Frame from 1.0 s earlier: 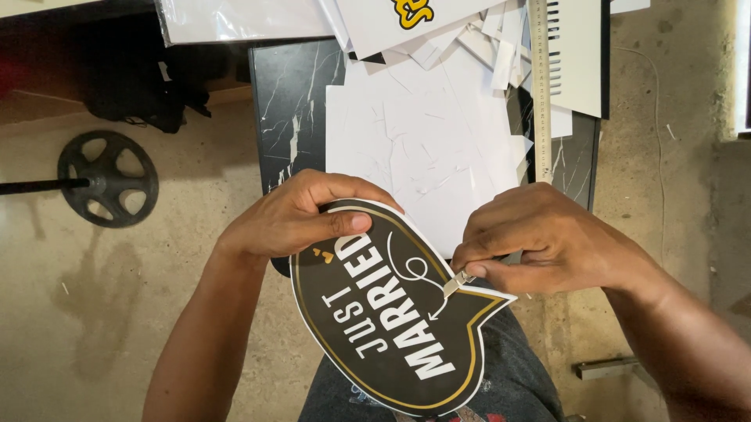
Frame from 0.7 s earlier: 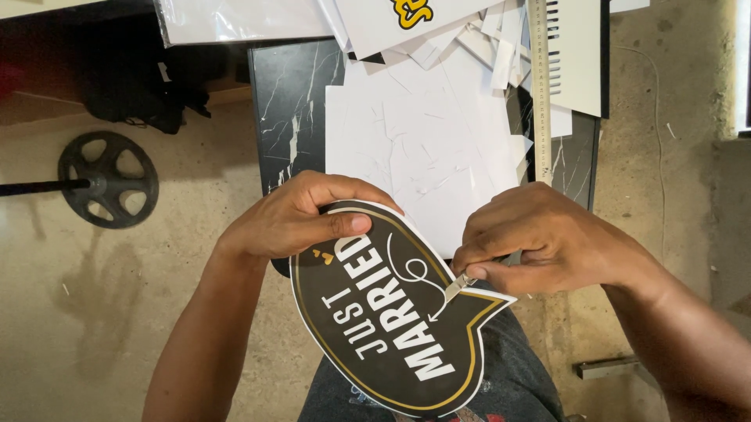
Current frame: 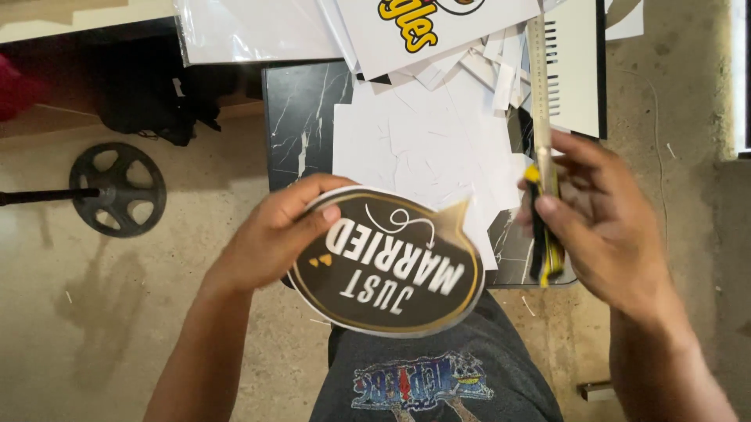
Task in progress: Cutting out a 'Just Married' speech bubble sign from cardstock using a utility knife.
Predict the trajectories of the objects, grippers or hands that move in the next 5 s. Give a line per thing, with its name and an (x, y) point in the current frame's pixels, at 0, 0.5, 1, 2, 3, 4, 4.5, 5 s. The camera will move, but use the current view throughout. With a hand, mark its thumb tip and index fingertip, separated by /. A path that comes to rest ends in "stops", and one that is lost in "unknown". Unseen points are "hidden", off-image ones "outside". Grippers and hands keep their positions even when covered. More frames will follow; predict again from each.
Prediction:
Just Married speech bubble sign: (385, 260) (379, 278) (381, 281) (382, 284) (371, 302) (384, 299) stops
yellow and black utility knife: (546, 217) (466, 260) (464, 258) (463, 260) (512, 208) (478, 250) (482, 251) (503, 225)
left hand: (339, 206)/(360, 199) (336, 249)/(358, 223) (341, 259)/(363, 227) (347, 259)/(366, 230) (345, 212)/(371, 200) (374, 211)/(402, 202) (378, 214)/(406, 207) (376, 212)/(400, 203)
right hand: (546, 199)/(550, 138) (457, 261)/(454, 218) (455, 257)/(449, 215) (452, 262)/(443, 219) (496, 226)/(475, 203) (466, 268)/(454, 259) (466, 276)/(457, 267) (475, 265)/(467, 238)

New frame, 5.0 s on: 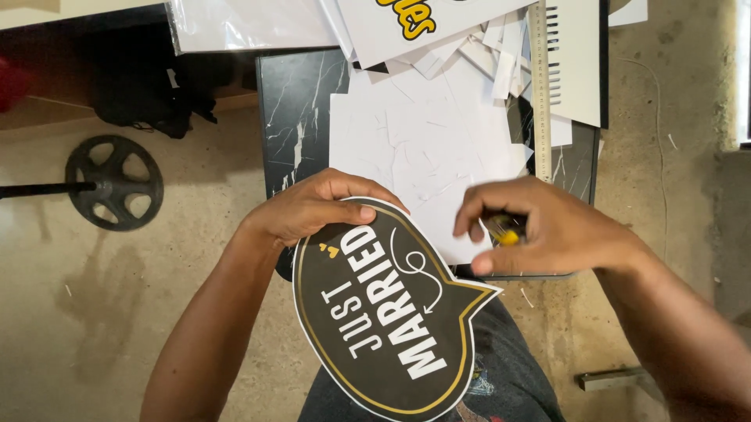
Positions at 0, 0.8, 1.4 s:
yellow and black utility knife: (505, 231) (498, 202) (501, 258)
right hand: (476, 272)/(467, 244) (473, 220)/(482, 226) (470, 297)/(476, 296)

